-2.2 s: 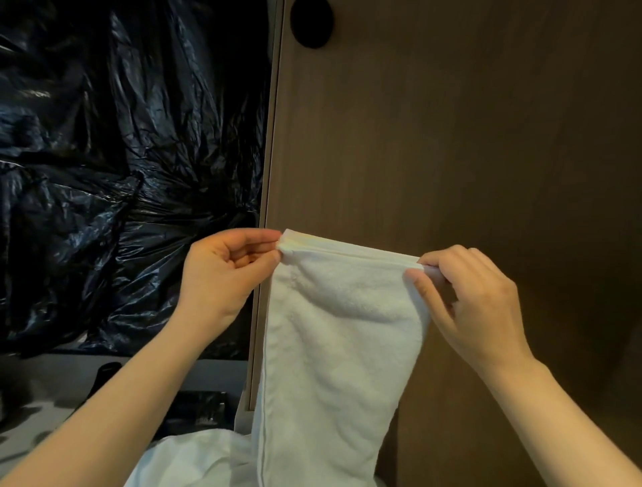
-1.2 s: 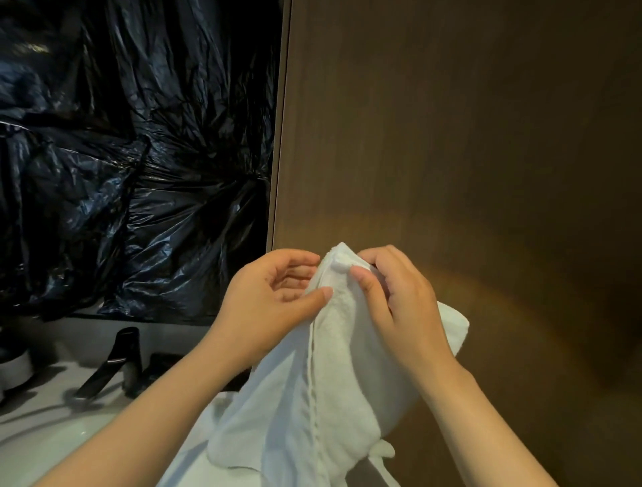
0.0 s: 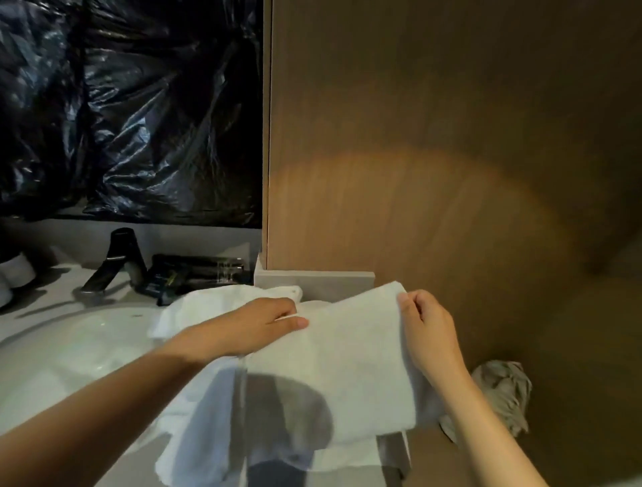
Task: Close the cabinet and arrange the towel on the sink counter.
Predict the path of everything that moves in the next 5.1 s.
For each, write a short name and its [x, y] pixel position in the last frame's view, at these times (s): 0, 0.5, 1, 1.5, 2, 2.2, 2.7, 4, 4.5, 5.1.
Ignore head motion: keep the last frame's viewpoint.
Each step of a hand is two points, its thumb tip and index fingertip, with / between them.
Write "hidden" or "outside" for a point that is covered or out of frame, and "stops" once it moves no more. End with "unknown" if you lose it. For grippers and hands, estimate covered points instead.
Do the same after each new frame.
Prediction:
white hand towel: [311, 382] [310, 401] [304, 411] [298, 407] [286, 415] [286, 415] [280, 424] [296, 428] [293, 432] [288, 430]
left hand: [309, 316]/[289, 329] [290, 348]/[277, 347] [279, 344]/[264, 359] [261, 345]/[258, 329] [184, 404]/[186, 405] [166, 436]/[179, 442] [188, 474]/[179, 464] [181, 462]/[196, 471] [174, 456]/[167, 463] [193, 469]/[196, 458]
right hand: [404, 292]/[397, 309] [417, 340]/[411, 352] [415, 344]/[410, 359] [371, 344]/[376, 329] [274, 366]/[283, 341] [240, 393]/[253, 336] [240, 369]/[231, 372] [287, 389]/[276, 389] [265, 385]/[256, 387] [258, 383]/[249, 384]

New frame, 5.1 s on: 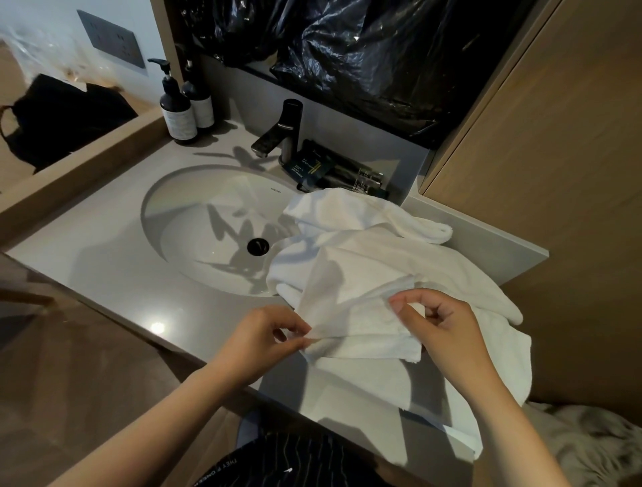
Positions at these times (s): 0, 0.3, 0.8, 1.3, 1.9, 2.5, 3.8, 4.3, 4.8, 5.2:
white hand towel: [393, 356] [394, 354] [387, 346] [379, 340] [380, 341] [393, 345] [441, 284] [442, 289] [411, 294] [412, 302]
left hand: [308, 339]/[312, 333] [289, 322]/[298, 323] [291, 338]/[298, 326] [290, 334]/[290, 341] [301, 316]/[291, 330] [316, 274]/[302, 296] [460, 224]/[448, 217] [439, 250]/[421, 244] [390, 332]/[375, 321] [444, 288]/[433, 308]
right hand: [397, 304]/[391, 300] [403, 289]/[395, 285] [364, 264]/[358, 253] [356, 250]/[356, 262] [341, 257]/[345, 265] [447, 300]/[440, 294] [545, 251]/[554, 270] [517, 292]/[518, 287] [453, 373]/[458, 362] [483, 365]/[472, 388]

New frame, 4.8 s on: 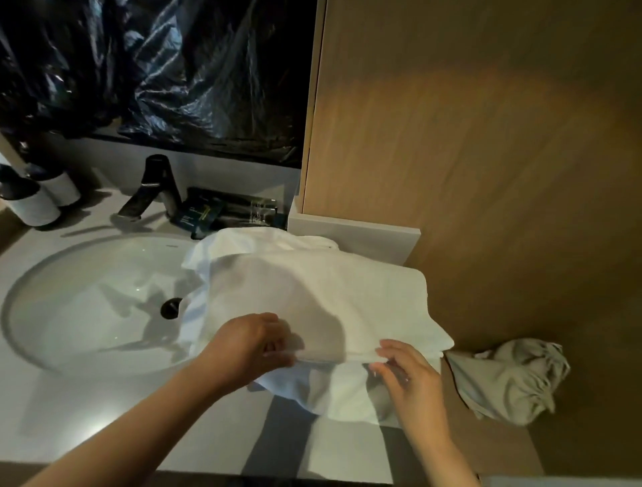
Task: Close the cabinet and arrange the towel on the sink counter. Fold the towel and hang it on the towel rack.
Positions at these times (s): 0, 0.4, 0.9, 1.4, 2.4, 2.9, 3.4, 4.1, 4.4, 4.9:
white hand towel: [321, 306] [328, 312] [331, 326] [319, 326] hidden hidden hidden hidden hidden hidden
left hand: [298, 355]/[285, 349] [327, 297]/[327, 317] [366, 285]/[362, 264] [381, 290]/[367, 267] unknown
right hand: [370, 368]/[372, 357] [392, 351]/[388, 376] [383, 356]/[372, 380] [391, 359]/[387, 366] unknown

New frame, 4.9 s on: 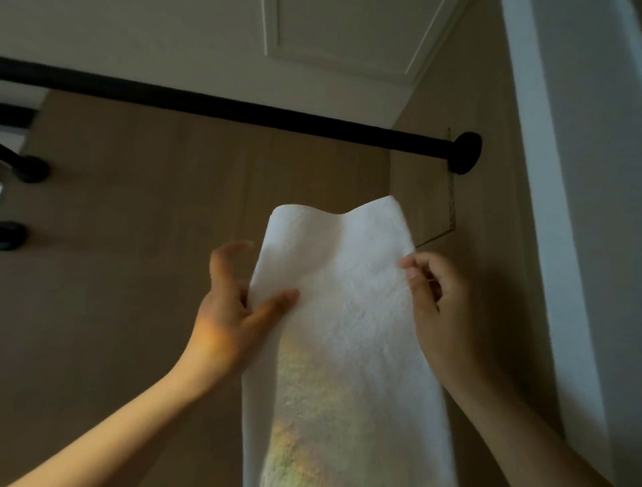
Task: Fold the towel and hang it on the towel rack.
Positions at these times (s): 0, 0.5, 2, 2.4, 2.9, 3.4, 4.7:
white hand towel: [341, 356] [384, 299] [384, 234] [387, 218] [388, 192] [371, 197] [374, 178]
left hand: [294, 291]/[254, 255] [336, 241]/[328, 209] [336, 143]/[310, 140] [341, 122]/[309, 104] [338, 90]/[313, 80] [331, 93]/[312, 114] [334, 90]/[316, 99]
right hand: [408, 269]/[397, 264] [433, 234]/[448, 196] [415, 119]/[419, 149] [439, 162]/[466, 152] [449, 104]/[453, 137] [435, 111]/[432, 135] [428, 112]/[448, 113]

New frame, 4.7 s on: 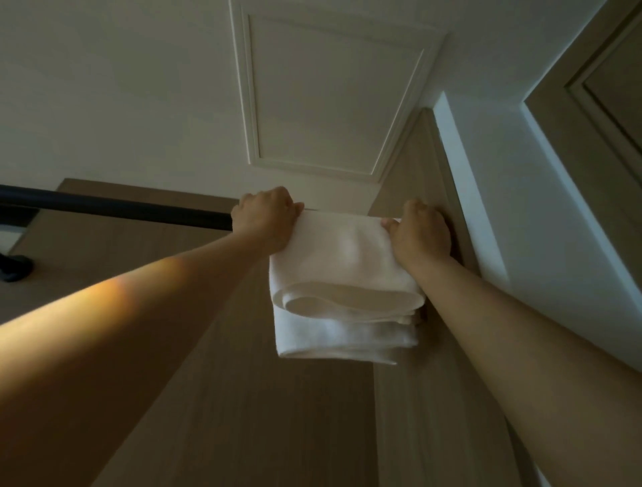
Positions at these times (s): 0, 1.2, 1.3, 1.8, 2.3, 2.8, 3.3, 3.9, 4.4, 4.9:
white hand towel: [343, 271] [344, 274] [343, 274] [341, 277] [338, 277] [340, 277] [339, 279] [341, 281] [362, 284] [364, 284]
left hand: [300, 198]/[287, 204] [308, 310]/[304, 327] [307, 314]/[303, 326] [288, 335]/[297, 332] [286, 335]/[296, 333] [300, 286]/[289, 293] [304, 282]/[299, 288] [306, 282]/[299, 284] [326, 284]/[318, 285] [328, 288]/[320, 289]
right hand: [386, 213]/[406, 211] [386, 308]/[380, 306] [387, 314]/[379, 311] [388, 336]/[384, 331] [385, 338]/[376, 333] [382, 342]/[395, 328] [357, 249]/[370, 218] [322, 220]/[339, 229] [342, 220]/[358, 230] [346, 222]/[364, 232]

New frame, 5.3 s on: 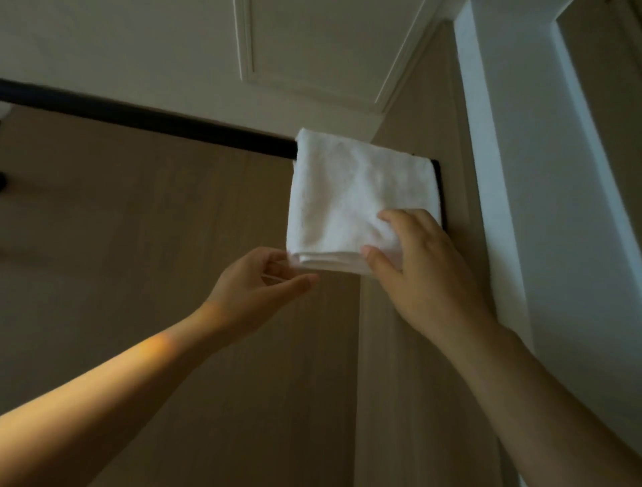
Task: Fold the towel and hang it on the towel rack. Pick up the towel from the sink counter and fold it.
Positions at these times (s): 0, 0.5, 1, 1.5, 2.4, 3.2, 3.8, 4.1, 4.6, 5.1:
white hand towel: [361, 201] [371, 253] hidden hidden hidden hidden hidden hidden hidden hidden
left hand: [317, 278]/[299, 262] outside outside unknown
right hand: [364, 243]/[376, 209] outside/[361, 486] outside outside unknown

